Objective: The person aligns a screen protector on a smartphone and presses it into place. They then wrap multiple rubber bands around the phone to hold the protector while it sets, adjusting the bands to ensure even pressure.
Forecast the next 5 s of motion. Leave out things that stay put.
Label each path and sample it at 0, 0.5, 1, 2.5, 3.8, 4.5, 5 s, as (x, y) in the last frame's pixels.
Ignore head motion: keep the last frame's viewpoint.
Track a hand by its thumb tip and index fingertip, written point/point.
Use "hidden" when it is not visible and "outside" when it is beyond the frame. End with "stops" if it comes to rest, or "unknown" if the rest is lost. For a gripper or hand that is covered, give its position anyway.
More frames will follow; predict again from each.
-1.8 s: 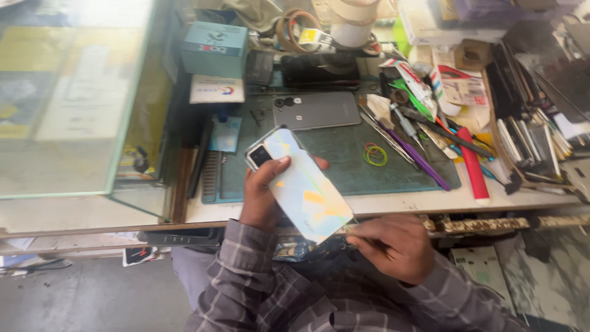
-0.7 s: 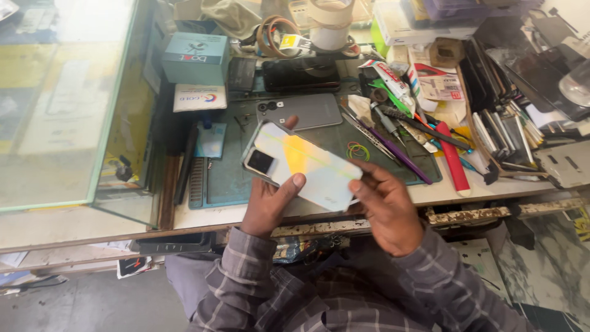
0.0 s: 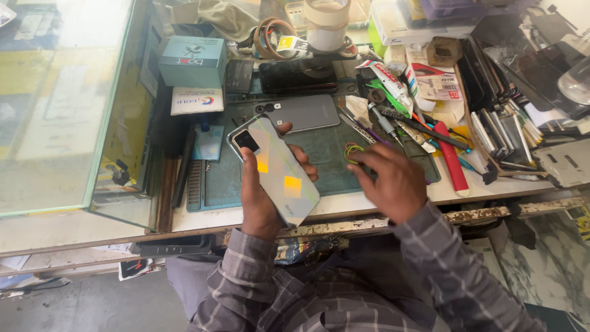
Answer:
iridescent light-blue smartphone: (274, 171) (285, 177) (314, 188) (325, 213) (291, 179) (291, 184) (291, 185)
green rubber band: (287, 164) (298, 176) hidden (312, 213) (280, 188) stops
yellow-green rubber band: (354, 153) (367, 141) hidden (351, 153) (300, 176) stops
lime-green rubber band: (354, 155) (354, 155) (354, 155) (354, 155) (354, 155) (356, 156) (367, 145)
left hand: (242, 149)/(287, 127) (254, 143)/(315, 141) (244, 150)/(334, 176) (330, 188)/(347, 186) (276, 150)/(282, 139) (279, 152)/(305, 146) (284, 152)/(310, 148)
right hand: (348, 169)/(351, 157) (373, 136)/(370, 132) (355, 166)/(344, 148) (365, 142)/(370, 110) (333, 228)/(336, 198) (356, 164)/(360, 160) (374, 149)/(374, 146)

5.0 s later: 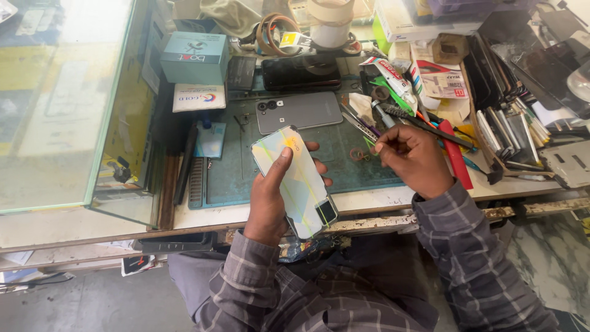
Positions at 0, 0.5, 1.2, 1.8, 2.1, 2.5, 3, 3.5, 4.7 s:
iridescent light-blue smartphone: (294, 183) (316, 202) (328, 209) (297, 178) (299, 177) (298, 178) (300, 178) (339, 218) (339, 235)
green rubber band: (283, 190) (305, 203) (315, 211) (286, 185) (289, 186) (287, 186) (288, 185) hidden (326, 233)
yellow-green rubber band: (305, 177) (328, 200) (340, 207) (309, 173) (310, 173) (308, 172) (310, 172) hidden (355, 239)
lime-green rubber band: (372, 143) (345, 158) (344, 143) (319, 208) (309, 189) (301, 180) (302, 179) hidden (336, 239)
left hand: (287, 149)/(314, 146) (300, 160)/(340, 170) (322, 164)/(355, 186) (266, 138)/(304, 139) (267, 140)/(300, 135) (266, 140)/(300, 138) (272, 141)/(295, 143) (340, 180)/(352, 186) (343, 192)/(356, 200)
right hand: (379, 147)/(379, 144) (348, 161)/(345, 161) (359, 147)/(340, 135) (328, 248)/(332, 240) (330, 234)/(336, 226) (331, 236)/(340, 190) (339, 230)/(339, 194) (384, 144)/(363, 150) (368, 151)/(356, 164)

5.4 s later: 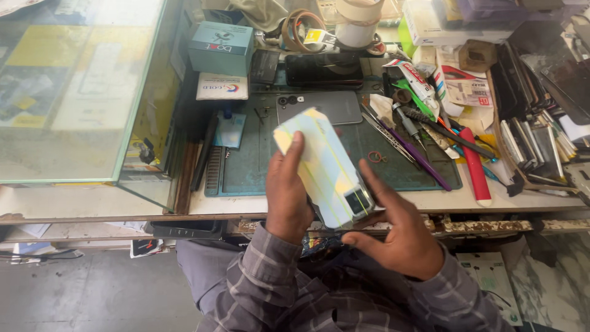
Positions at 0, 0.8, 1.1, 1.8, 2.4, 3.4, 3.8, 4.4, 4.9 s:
iridescent light-blue smartphone: (324, 169) (326, 171) (330, 171) (325, 177) (334, 182) (353, 196) (370, 215) (373, 189) (360, 208)
green rubber band: (312, 175) (315, 180) (319, 178) (314, 178) (324, 181) (340, 196) (358, 209) (352, 207) (348, 205)
yellow-green rubber band: (336, 163) (337, 165) (342, 164) (337, 173) (347, 179) (371, 196) (387, 216) (380, 211) (375, 207)
lime-green rubber band: (324, 170) (325, 172) (328, 172) (325, 175) (336, 179) (355, 196) (372, 212) (366, 208) (362, 205)
orange-brown rubber band: (374, 156) (374, 156) (374, 156) (392, 154) (391, 157) (387, 168) (399, 166) (369, 199) (363, 185)
left hand: (298, 135)/(320, 124) (299, 139)/(318, 124) (306, 149)/(324, 123) (333, 159)/(341, 134) (349, 166)/(357, 144) (363, 185)/(381, 174) (381, 218)/(397, 194) (379, 203)/(373, 176) (370, 189)/(383, 179)
right hand: (346, 235)/(364, 162) (334, 250)/(362, 165) (338, 244)/(366, 163) (402, 157)/(405, 154) (395, 167)/(394, 151) (391, 161)/(395, 140) (405, 152)/(400, 148) (375, 223)/(366, 205) (408, 183)/(413, 172)

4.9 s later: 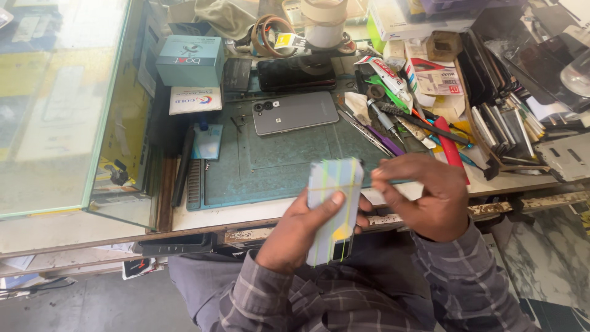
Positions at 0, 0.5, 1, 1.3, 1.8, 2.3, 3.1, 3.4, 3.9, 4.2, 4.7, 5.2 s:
iridescent light-blue smartphone: (334, 211) (289, 184) (297, 170) (286, 165) (312, 176) (318, 187) (352, 179) (346, 178) (336, 174) (332, 171) (323, 172) (325, 175)
green rubber band: (322, 209) (277, 189) (285, 172) (275, 169) (300, 177) (304, 187) hidden hidden hidden hidden (313, 171) (314, 173)
yellow-green rubber band: (348, 208) (302, 175) (314, 162) (302, 157) (328, 171) (336, 184) hidden hidden hidden hidden (339, 172) (342, 174)
lime-green rubber band: (336, 208) (290, 181) (299, 167) (288, 162) (314, 173) (319, 186) hidden hidden hidden hidden (326, 171) (328, 173)
orange-brown rubber band: (335, 188) (283, 165) (293, 150) (282, 146) (311, 153) (318, 160) hidden hidden (341, 153) (337, 149) (326, 142) (329, 143)
red rubber band: hidden (359, 178) (359, 178) (359, 178) (353, 182) (352, 184) (392, 154) (329, 212) (331, 192) (322, 218) (327, 205) (322, 204)
left hand: (341, 192)/(355, 179) (284, 170)/(302, 146) (316, 176)/(327, 153) (308, 176)/(311, 152) (331, 188)/(338, 165) (337, 200)/(347, 185) (345, 206)/(336, 186) (342, 216)/(327, 183) (325, 225)/(328, 173) (337, 218)/(321, 159) (317, 223)/(326, 166) (315, 222)/(326, 166)
right hand: (378, 182)/(381, 170) (330, 218)/(322, 206) (331, 214)/(323, 210) (377, 172)/(375, 162) (354, 179)/(360, 172) (354, 180)/(357, 170) (405, 185)/(394, 138) (337, 238)/(336, 229) (344, 198)/(342, 188) (335, 230)/(329, 222) (352, 209)/(356, 200) (363, 199)/(364, 184)

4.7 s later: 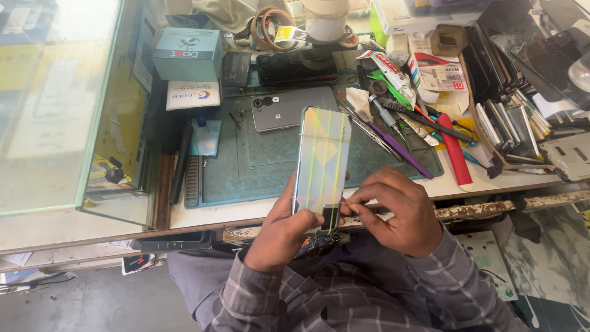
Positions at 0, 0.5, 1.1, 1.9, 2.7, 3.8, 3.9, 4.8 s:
iridescent light-blue smartphone: (322, 170) (324, 173) (353, 213) (354, 203) (352, 197) (311, 192) (306, 191) (300, 179)
green rubber band: (311, 169) (312, 171) (343, 206) (345, 199) (345, 195) (301, 191) (296, 190) (291, 183)
yellow-green rubber band: (337, 170) (340, 172) (366, 219) (369, 204) (361, 197) (326, 191) (320, 190) (315, 174)
lime-green rubber band: (324, 169) (327, 171) (355, 213) (357, 202) (354, 196) (314, 191) (308, 191) (304, 178)
orange-brown rubber band: (324, 139) (327, 141) (368, 184) (368, 172) (370, 166) (315, 156) (308, 156) (298, 156)
red rubber band: (324, 203) (320, 202) (331, 240) (339, 235) (338, 224) (308, 219) (302, 221) hidden
left hand: (314, 221)/(325, 164) (312, 220)/(325, 164) (312, 250)/(355, 198) (335, 253)/(360, 191) (324, 207)/(350, 175) (292, 208)/(319, 178) (293, 198)/(319, 177) (317, 204)/(323, 174)
right hand: (350, 208)/(355, 198) (362, 197)/(363, 182) (401, 201)/(390, 158) (391, 186)/(384, 142) (381, 181)/(380, 134) (400, 134)/(398, 126) (398, 133)/(398, 126) (337, 192)/(338, 180)

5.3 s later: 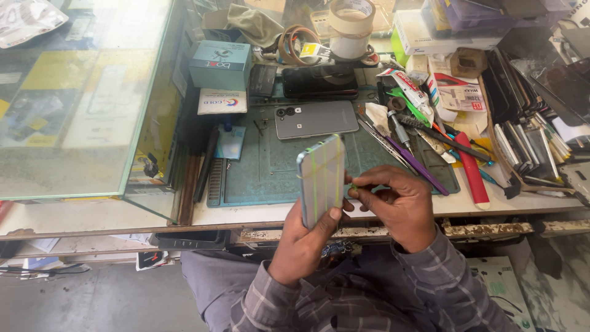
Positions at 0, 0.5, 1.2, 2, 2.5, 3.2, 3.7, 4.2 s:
iridescent light-blue smartphone: (322, 184) (326, 187) (327, 192) (328, 193) (327, 190) (332, 207) (366, 216) (344, 212)
green rubber band: (313, 186) (318, 190) (320, 196) (321, 196) (319, 193) (316, 206) (325, 208) (334, 210)
yellow-green rubber band: (336, 180) (338, 182) (341, 186) (341, 186) (342, 185) (350, 205) (354, 209) (358, 212)
lime-green rubber band: (325, 184) (328, 185) (331, 190) (332, 191) (331, 189) (333, 206) (340, 208) (346, 210)
orange-brown rubber band: (321, 162) (326, 168) (328, 175) (329, 175) (327, 168) (332, 173) (342, 179) (352, 184)
green rubber band: (353, 188) (345, 195) (353, 199) (349, 201) (366, 215) (373, 199) (398, 173) (347, 227)
left hand: (338, 210)/(343, 185) (337, 211)/(342, 194) (338, 217)/(345, 198) (339, 219)/(345, 193) (335, 214)/(342, 195) (333, 224)/(355, 206) (358, 243)/(369, 198) (344, 233)/(354, 209)
right hand: (356, 195)/(357, 181) (355, 204)/(353, 192) (358, 206)/(359, 193) (355, 208)/(357, 197) (379, 223)/(378, 218) (387, 198)/(361, 173) (413, 213)/(402, 160) (365, 239)/(362, 230)

